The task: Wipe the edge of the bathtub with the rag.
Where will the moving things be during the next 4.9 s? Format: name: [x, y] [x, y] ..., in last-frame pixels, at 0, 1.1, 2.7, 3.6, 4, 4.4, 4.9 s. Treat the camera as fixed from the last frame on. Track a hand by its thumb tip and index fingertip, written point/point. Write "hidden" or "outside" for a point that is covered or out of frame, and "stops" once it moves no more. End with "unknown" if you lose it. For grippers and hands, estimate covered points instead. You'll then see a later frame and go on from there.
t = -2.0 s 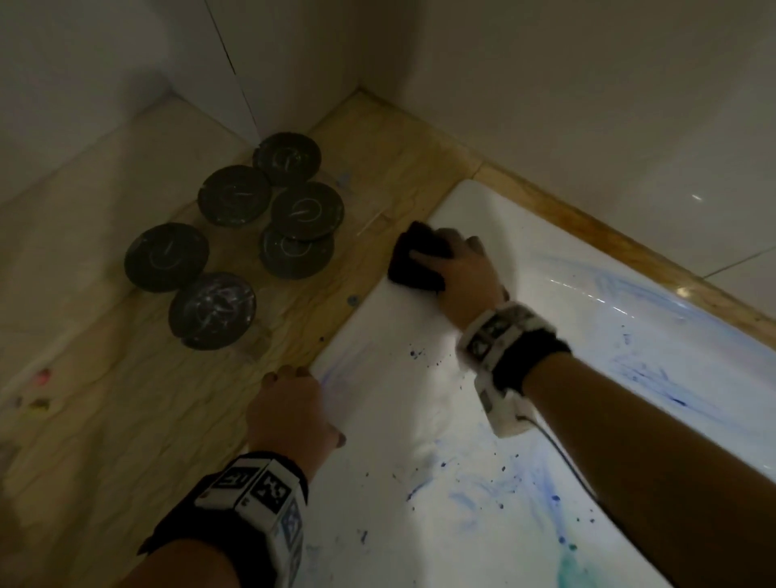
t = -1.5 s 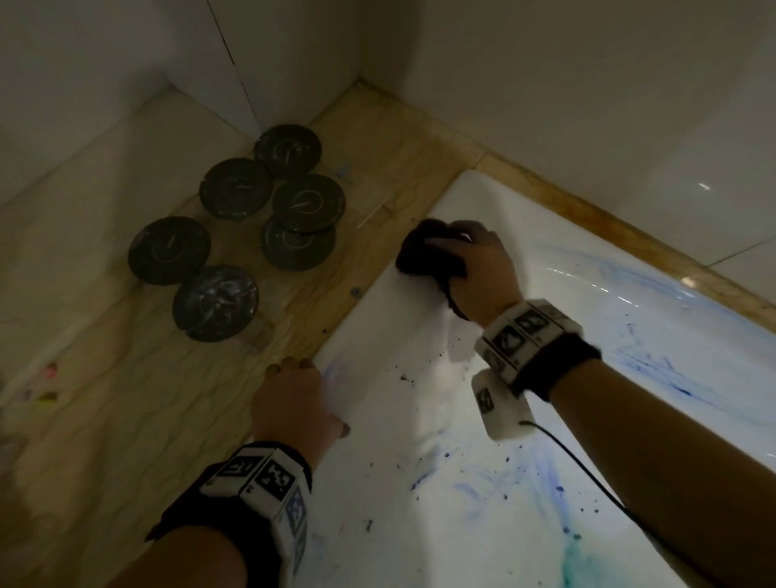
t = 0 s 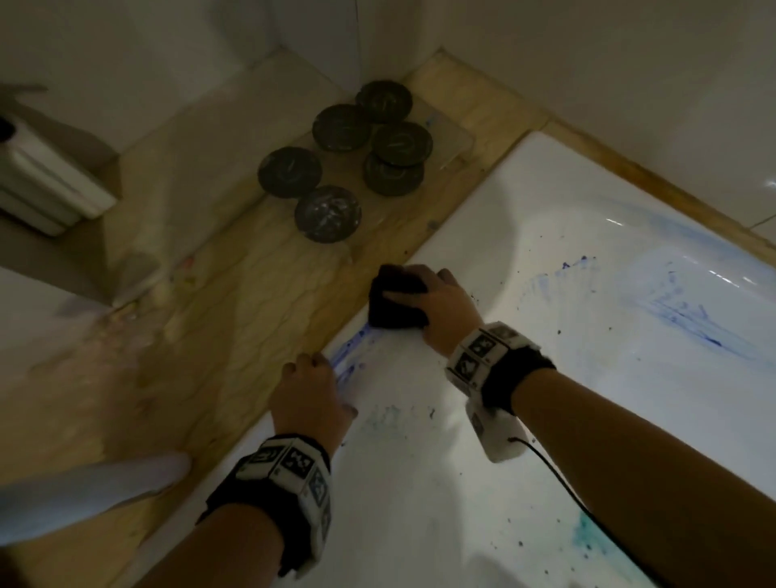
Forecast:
black rag: [396, 298] [414, 354] [333, 377] [264, 441] [345, 522] [242, 552] [258, 448]
left hand: [360, 401]/[323, 357] [357, 408]/[323, 350] [304, 501]/[298, 433] [212, 556]/[217, 485] [180, 564]/[210, 489] [173, 569]/[181, 487] [135, 570]/[144, 526]
right hand: [399, 312]/[392, 280] [418, 344]/[405, 345] [316, 387]/[315, 362] [287, 452]/[249, 424] [358, 505]/[339, 508] [274, 550]/[239, 551] [273, 476]/[243, 432]

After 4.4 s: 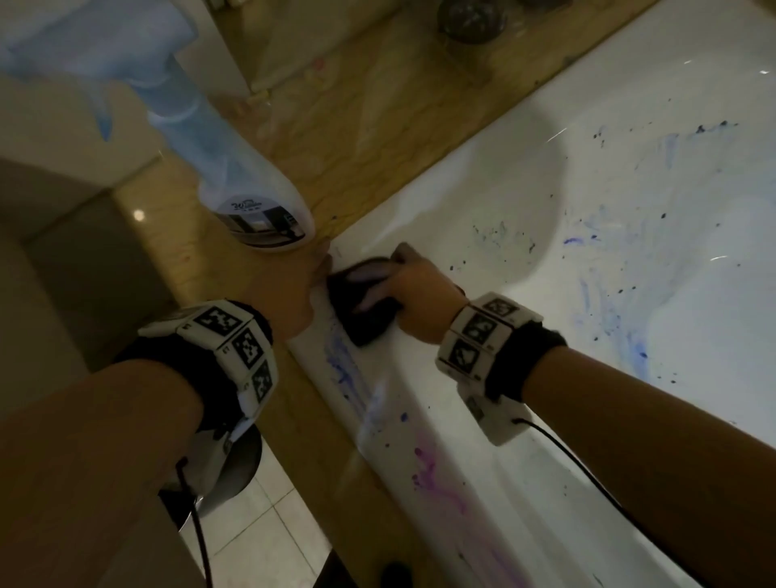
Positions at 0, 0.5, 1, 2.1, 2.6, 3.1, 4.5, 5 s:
black rag: [361, 301] [386, 215] [421, 285] [361, 386] [430, 345] [384, 423] [385, 449] [418, 494]
left hand: [305, 297]/[313, 238] [272, 293]/[274, 271] [269, 297]/[278, 271] [277, 350]/[296, 279] [319, 379]/[339, 303] [296, 350]/[344, 303] [338, 404]/[341, 299] [393, 450]/[362, 332]
right hand: [391, 303]/[357, 302] [398, 241]/[373, 202] [442, 259]/[413, 258] [357, 478]/[331, 427] [440, 380]/[413, 304] [364, 512]/[346, 448] [392, 484]/[354, 422] [440, 539]/[397, 466]

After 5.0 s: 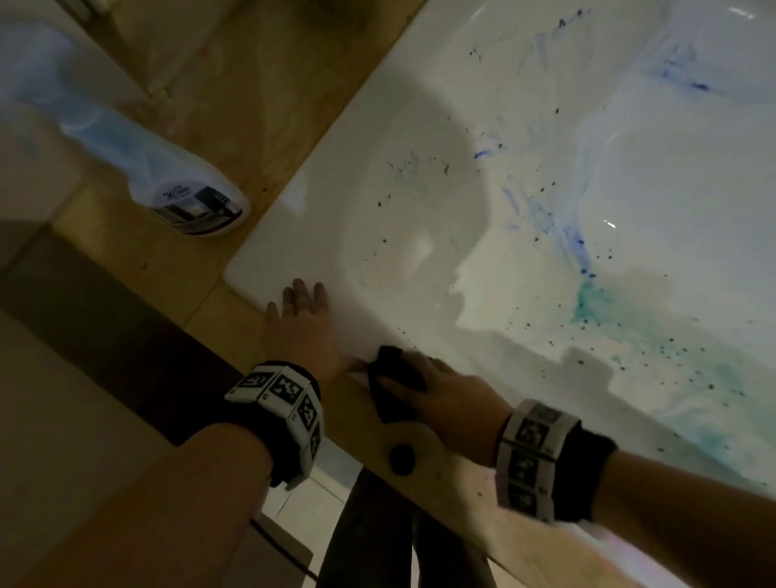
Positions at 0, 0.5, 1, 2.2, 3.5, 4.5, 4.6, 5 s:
black rag: [395, 383] [470, 346] [437, 416] [475, 343] [288, 221] [577, 345] [589, 381] [545, 461]
left hand: [370, 361]/[317, 278] [368, 365]/[313, 279] [383, 377]/[322, 288] [387, 378]/[324, 291] [232, 284]/[223, 246] [390, 363]/[341, 286] [414, 381]/[363, 297] [491, 448]/[440, 369]
right hand: [421, 410]/[373, 368] [461, 333]/[455, 299] [439, 452]/[416, 392] [472, 338]/[462, 298] [290, 224]/[264, 201] [584, 345]/[562, 304] [608, 390]/[579, 329] [522, 552]/[533, 482]

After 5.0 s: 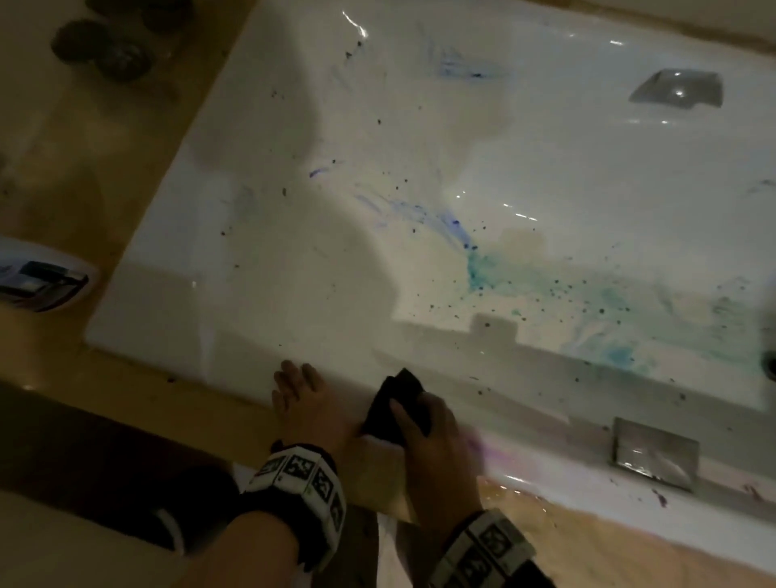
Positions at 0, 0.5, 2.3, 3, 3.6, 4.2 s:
black rag: [396, 406] [481, 379] [505, 444] [614, 458] [656, 457] [657, 529]
left hand: [359, 413]/[299, 359] [368, 420]/[300, 358] [438, 425]/[416, 377] [536, 477]/[530, 431] [580, 494]/[565, 436] [591, 491]/[578, 433]
right hand: [390, 491]/[389, 427] [494, 384]/[484, 354] [504, 467]/[497, 429] [623, 480]/[603, 430] [669, 454]/[652, 430] outside/[636, 515]

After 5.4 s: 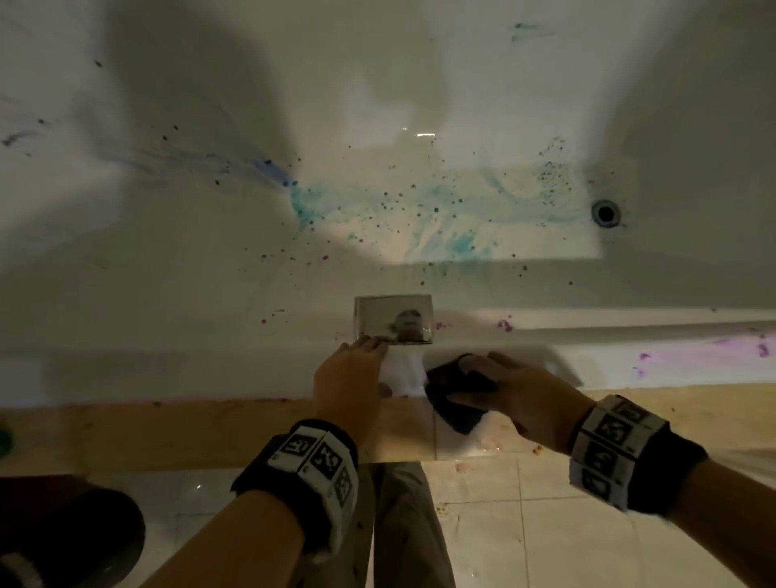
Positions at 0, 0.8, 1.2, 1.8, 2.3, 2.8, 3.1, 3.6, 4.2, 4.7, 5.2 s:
black rag: [458, 392] [673, 346] [456, 326] [463, 344] [570, 285] outside [724, 329] [623, 316] [629, 348] [618, 319] [628, 351]
left hand: [393, 371]/[389, 321] [408, 364]/[411, 330] [412, 367]/[417, 326] [416, 361]/[420, 325] [492, 376]/[491, 338] [564, 377]/[547, 330] [568, 374]/[549, 328] [498, 395]/[476, 345] [502, 387]/[474, 340] [501, 394]/[472, 345] [497, 395]/[470, 347]
right hand: [507, 449]/[452, 402] [653, 361]/[669, 326] [470, 322]/[468, 291] [483, 393]/[460, 350] [587, 284]/[568, 261] outside [714, 345]/[729, 320] [635, 322]/[622, 302] [628, 405]/[630, 350] [635, 317]/[608, 303] [641, 382]/[632, 361]

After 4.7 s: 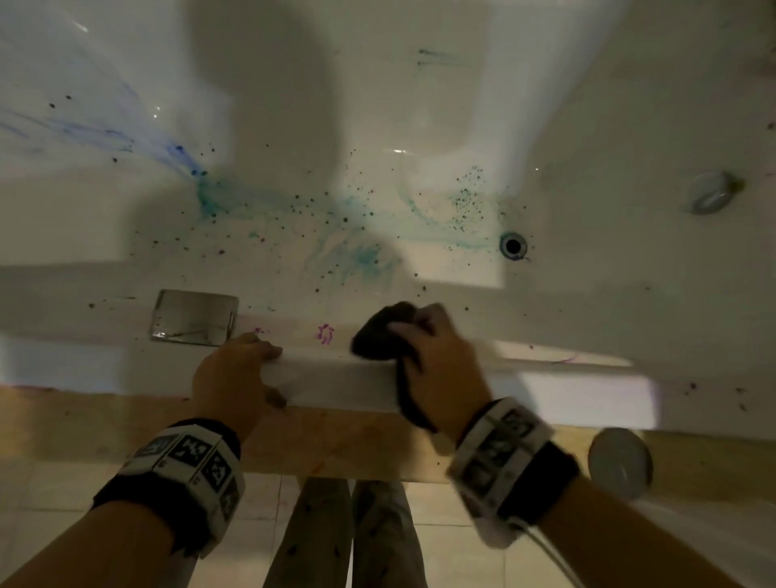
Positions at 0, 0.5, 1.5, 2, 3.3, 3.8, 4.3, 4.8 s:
black rag: [390, 341] [429, 377] [773, 399] [614, 342] [612, 361] outside [754, 357] outside
left hand: [285, 406]/[275, 353] [281, 407]/[274, 355] [549, 392]/[540, 358] [557, 392]/[540, 359] [555, 384]/[543, 353] [626, 380]/[620, 356] stops
right hand: [402, 341]/[389, 324] [435, 409]/[429, 388] outside [636, 343]/[628, 325] [630, 368]/[614, 352] outside [758, 373]/[739, 342] outside

